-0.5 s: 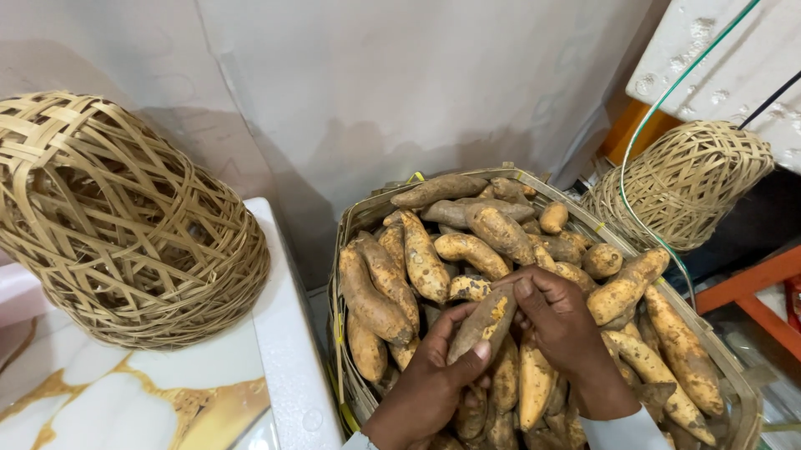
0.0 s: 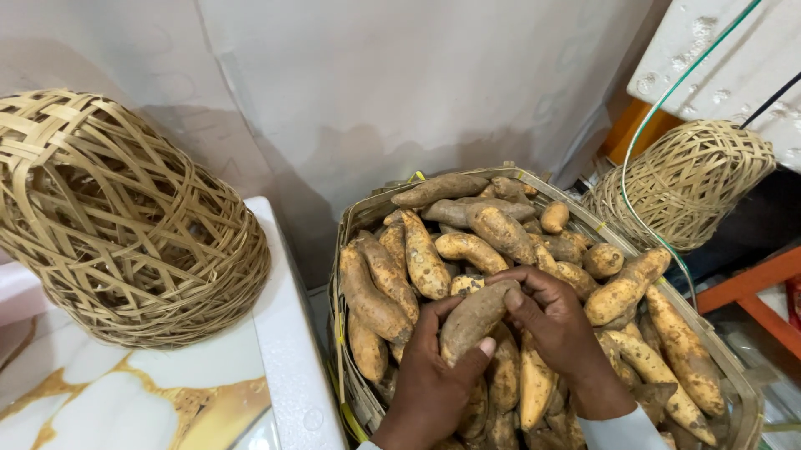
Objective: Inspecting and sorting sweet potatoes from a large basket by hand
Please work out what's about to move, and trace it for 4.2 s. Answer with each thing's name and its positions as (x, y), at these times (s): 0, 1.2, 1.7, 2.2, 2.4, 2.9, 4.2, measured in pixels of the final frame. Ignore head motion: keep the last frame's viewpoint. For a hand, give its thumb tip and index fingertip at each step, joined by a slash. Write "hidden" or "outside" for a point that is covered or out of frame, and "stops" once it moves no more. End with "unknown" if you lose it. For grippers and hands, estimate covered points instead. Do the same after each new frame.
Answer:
left hand: (491, 341)/(470, 304) (497, 351)/(468, 320) (491, 342)/(472, 298) (495, 346)/(470, 311) (526, 372)/(457, 303) (486, 345)/(465, 297) (510, 375)/(465, 301)
right hand: (507, 291)/(488, 286) (523, 272)/(494, 293) (521, 273)/(494, 286) (495, 293)/(484, 288) (486, 292)/(489, 294) (481, 292)/(493, 294) (465, 305)/(477, 295)

